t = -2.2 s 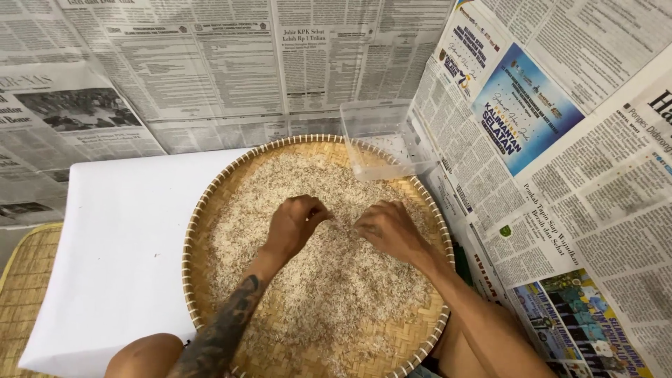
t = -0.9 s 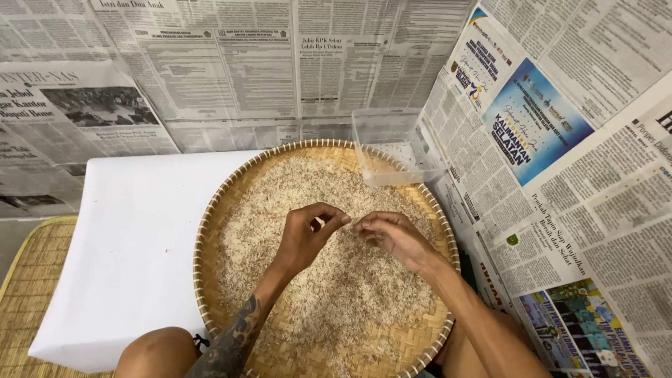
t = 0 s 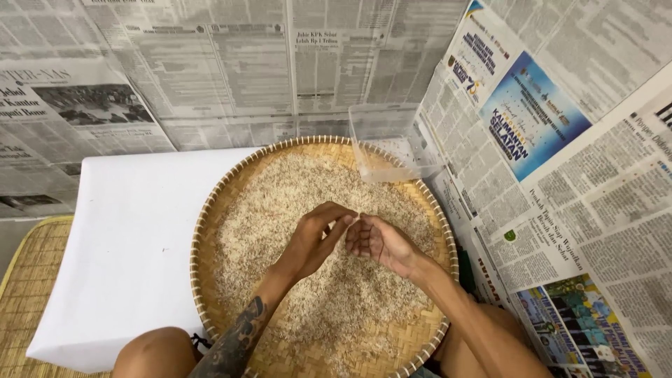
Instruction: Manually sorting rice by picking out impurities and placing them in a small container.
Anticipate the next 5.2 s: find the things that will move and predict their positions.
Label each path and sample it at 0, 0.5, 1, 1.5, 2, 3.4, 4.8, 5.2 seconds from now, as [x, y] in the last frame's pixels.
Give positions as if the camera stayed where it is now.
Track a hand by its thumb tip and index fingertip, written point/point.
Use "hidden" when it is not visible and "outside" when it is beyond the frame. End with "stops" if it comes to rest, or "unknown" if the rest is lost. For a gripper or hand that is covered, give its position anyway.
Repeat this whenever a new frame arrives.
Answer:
left hand: [350, 219]/[356, 221] [331, 237]/[323, 203] [322, 252]/[310, 221] [294, 242]/[290, 215] [308, 245]/[307, 235] [342, 223]/[344, 218] [334, 226]/[333, 224] [330, 228]/[328, 226]
right hand: [363, 212]/[352, 232] [412, 113]/[424, 105] [357, 217]/[376, 198] [289, 299]/[276, 271] [349, 230]/[346, 225] [358, 220]/[351, 218] [347, 224]/[346, 218] [353, 216]/[354, 210]

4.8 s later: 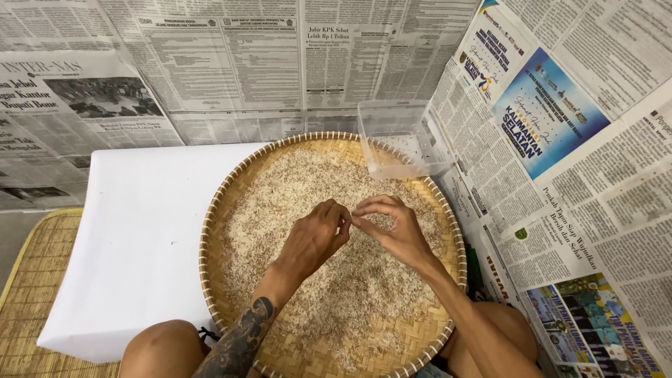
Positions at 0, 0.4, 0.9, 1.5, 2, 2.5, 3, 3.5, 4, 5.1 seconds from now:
left hand: [343, 224]/[341, 222] [339, 227]/[336, 224] [342, 230]/[342, 234] [327, 212]/[323, 195] [320, 234]/[315, 213] [318, 235]/[313, 214] [313, 237]/[305, 214] [307, 236]/[300, 213] [304, 239]/[296, 216] [308, 245]/[305, 234]
right hand: [356, 222]/[355, 217] [362, 214]/[363, 209] [360, 212]/[345, 224] [418, 124]/[423, 117] [364, 208]/[384, 191] [363, 207]/[375, 183] [336, 221]/[336, 195] [330, 235]/[331, 205] [333, 177]/[349, 162] [375, 240]/[364, 225]

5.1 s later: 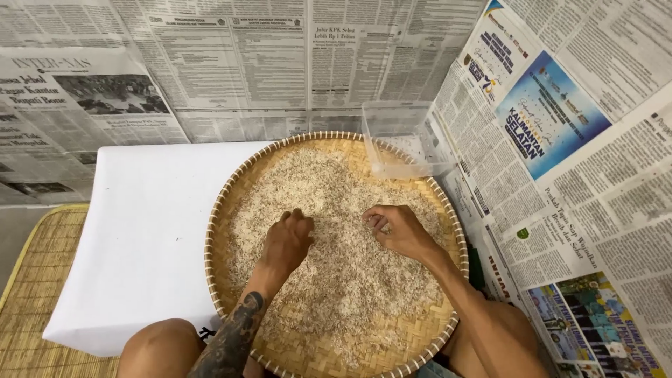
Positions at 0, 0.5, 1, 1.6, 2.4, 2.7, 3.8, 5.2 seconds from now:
left hand: [312, 240]/[309, 229] [333, 235]/[331, 236] [315, 220]/[313, 221] [320, 212]/[323, 212] [349, 209]/[354, 199] [339, 229]/[344, 210] [320, 226]/[308, 207] [330, 222]/[331, 220]
right hand: [379, 235]/[367, 221] [370, 239]/[358, 225] [361, 221]/[354, 214] [349, 199]/[346, 203] [361, 202]/[355, 203] [405, 137]/[400, 136] [360, 230]/[355, 214] [403, 227]/[397, 221]

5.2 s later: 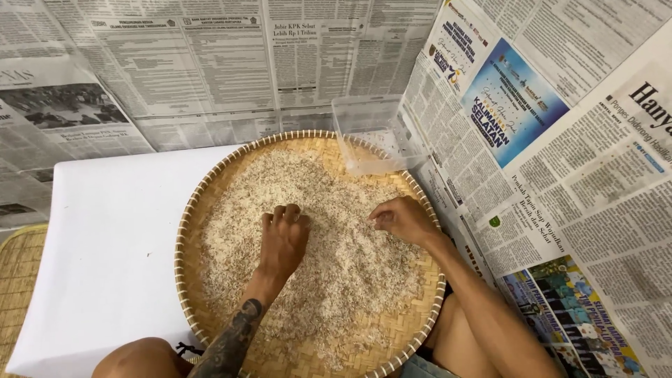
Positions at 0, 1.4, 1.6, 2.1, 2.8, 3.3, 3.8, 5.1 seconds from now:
left hand: [303, 228]/[305, 225] [340, 232]/[343, 222] [330, 243]/[335, 225] [332, 247]/[336, 226] [292, 235]/[284, 210] [287, 236]/[278, 210] [284, 234]/[278, 210] [297, 260]/[294, 260]
right hand: [377, 227]/[370, 222] [363, 212]/[356, 219] [363, 225]/[360, 223] [374, 228]/[386, 215] [380, 211]/[392, 196] [374, 206]/[373, 198] [326, 200]/[319, 190] [330, 238]/[328, 235]

